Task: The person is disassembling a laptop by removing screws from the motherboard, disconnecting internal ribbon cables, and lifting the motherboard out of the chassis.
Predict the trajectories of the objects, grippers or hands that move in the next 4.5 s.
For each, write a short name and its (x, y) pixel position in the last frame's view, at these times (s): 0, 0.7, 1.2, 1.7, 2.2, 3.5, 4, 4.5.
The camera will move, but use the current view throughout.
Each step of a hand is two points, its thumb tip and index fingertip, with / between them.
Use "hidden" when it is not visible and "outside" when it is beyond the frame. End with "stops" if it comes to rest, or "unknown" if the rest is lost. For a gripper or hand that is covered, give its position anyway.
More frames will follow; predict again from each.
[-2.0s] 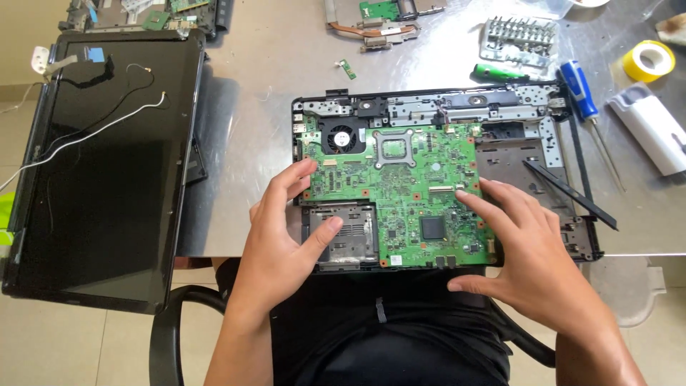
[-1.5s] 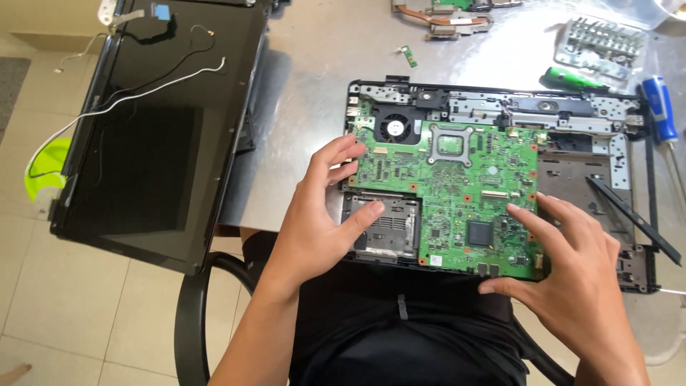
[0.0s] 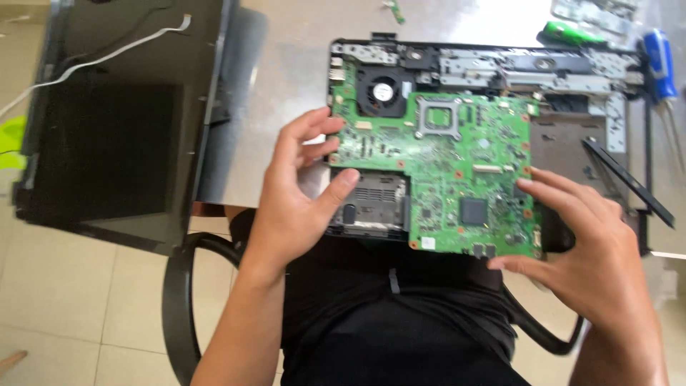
left hand: (356, 172)/(329, 112) (325, 146)/(310, 103) (339, 133)/(336, 88) (330, 133)/(325, 89) (325, 130)/(321, 94) (331, 119)/(324, 87) (332, 119)/(321, 83) (338, 122)/(328, 86)
right hand: (494, 270)/(520, 182) (493, 265)/(502, 168) (486, 257)/(494, 150) (359, 117)/(363, 107) (356, 116)/(360, 116) unknown

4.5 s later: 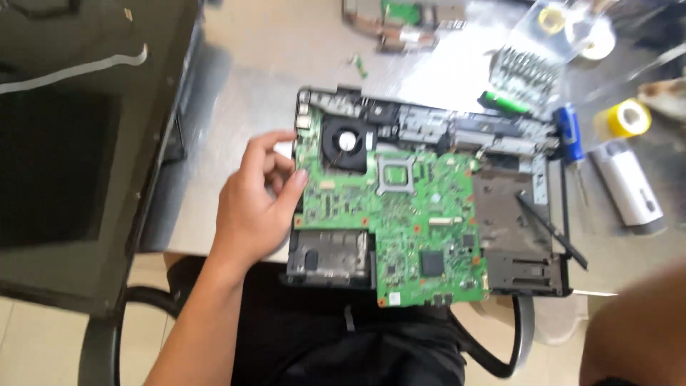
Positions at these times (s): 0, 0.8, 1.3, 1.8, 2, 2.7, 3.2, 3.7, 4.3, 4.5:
green laptop motherboard: (405, 220) (403, 226) (397, 235) (394, 233) (395, 233) (399, 231) stops
green-handled screwdriver: (509, 104) (489, 73) (336, 90) (306, 95) (311, 87) (294, 87) (363, 173) (306, 216) (296, 206) (294, 210)
left hand: (301, 175)/(291, 139) (296, 180)/(290, 144) (287, 184)/(280, 141) (289, 182)/(285, 154) (289, 181)/(288, 158) (292, 182)/(295, 158) (288, 183)/(292, 151) (286, 187)/(279, 145) stops
right hand: (596, 120)/(594, 99) (492, 81)/(493, 70) (329, 108)/(349, 60) (298, 108)/(316, 72) (300, 100)/(322, 64) (283, 98)/(293, 62) (327, 177)/(352, 174) (299, 232)/(313, 234) (288, 224)/(292, 237) (291, 232)/(292, 241)

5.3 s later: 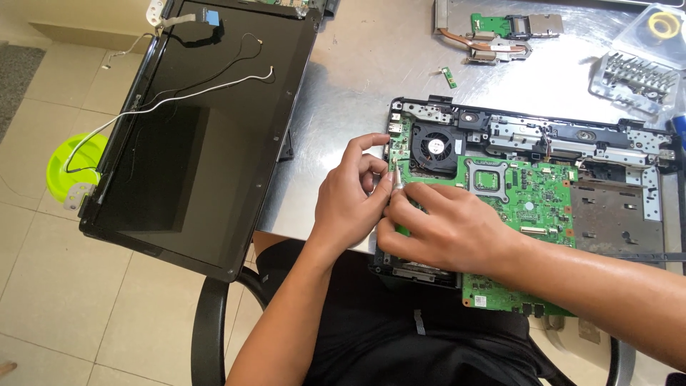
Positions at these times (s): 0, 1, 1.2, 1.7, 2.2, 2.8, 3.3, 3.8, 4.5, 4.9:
green-handled screwdriver: (401, 191) (447, 185) (477, 76) (413, 94) (407, 97) (409, 97) (435, 211) (411, 210) (405, 210) (403, 204)
left hand: (388, 180)/(385, 141) (391, 182)/(385, 144) (391, 177)/(384, 142) (395, 175)/(391, 148) (395, 175)/(394, 146) (393, 175)/(397, 143) (392, 176)/(394, 142) (390, 179)/(395, 141) (388, 178)/(398, 143) (390, 179)/(402, 155)
right hand: (394, 211)/(391, 223) (427, 178)/(427, 165) (456, 84)/(491, 36) (403, 93)/(408, 63) (400, 92)/(399, 64) (403, 90)/(401, 58) (425, 217)/(423, 210) (416, 207)/(406, 228) (400, 221)/(398, 233) (404, 224)/(392, 236)

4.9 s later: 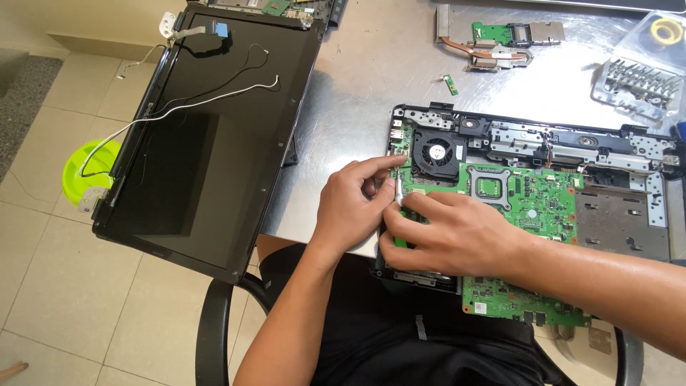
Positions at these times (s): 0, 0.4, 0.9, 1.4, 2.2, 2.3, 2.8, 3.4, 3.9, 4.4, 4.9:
green-handled screwdriver: (402, 210) (402, 211) (402, 209) (403, 215) (404, 213) (404, 213) (456, 138) (455, 144) (456, 145) (453, 143) (410, 133)
right hand: (402, 230)/(391, 241) (400, 234)/(393, 243) (397, 232)/(395, 239) (398, 233)/(399, 240) (401, 226)/(401, 236) (401, 228)/(401, 236) (441, 144)/(452, 127) (442, 146)/(452, 134) (445, 146)/(455, 132) (438, 148)/(448, 132) (391, 150)/(399, 133)

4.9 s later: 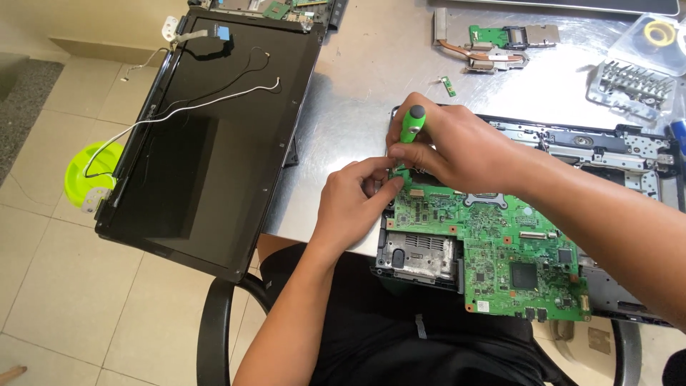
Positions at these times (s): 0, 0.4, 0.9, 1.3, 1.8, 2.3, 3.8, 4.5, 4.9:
green-handled screwdriver: (408, 132) (384, 130) (372, 130) (400, 129) (374, 132) (432, 114) (421, 209) (362, 194) (354, 203)
left hand: (397, 183)/(393, 167) (395, 182)/(392, 182) (392, 183)/(393, 179) (394, 182)/(394, 168) (388, 182)/(394, 173) (395, 186)/(389, 145) (429, 192)/(417, 153) (380, 191)/(360, 163) (375, 201)/(355, 176)
right hand: (390, 148)/(397, 132) (376, 150)/(385, 135) (370, 150)/(376, 133) (381, 150)/(392, 133) (373, 153)/(380, 136) (413, 131)/(421, 110) outside outside (653, 64)/(651, 58)

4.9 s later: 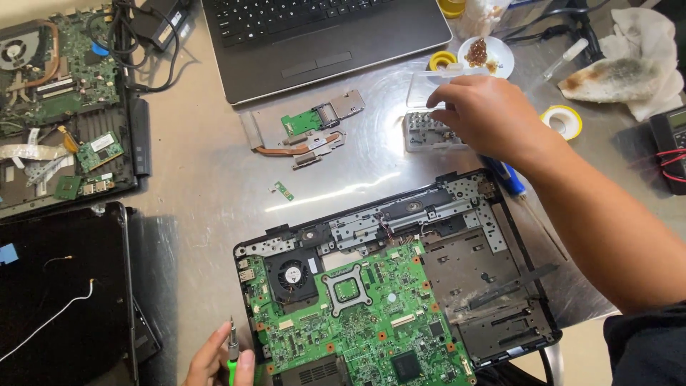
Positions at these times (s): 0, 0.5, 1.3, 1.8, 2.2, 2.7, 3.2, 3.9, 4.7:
green-handled screwdriver: (233, 362) (230, 369) (236, 385) (237, 385) (236, 383) (238, 379) (240, 378) stops
left hand: (253, 349)/(227, 324) (242, 360)/(227, 329) (236, 380)/(232, 345) (237, 376)/(230, 344) (239, 375)/(229, 345) (240, 372)/(231, 343) (241, 370)/(233, 342) (243, 370)/(236, 339) (242, 368)/(235, 336)
right hand: (437, 114)/(435, 106) (426, 108)/(426, 105) (293, 257)/(300, 246) (235, 303)/(227, 305) (232, 309)/(230, 308) (250, 285)/(232, 305) (243, 295)/(228, 315) (258, 276)/(228, 316) (236, 297)/(229, 312)

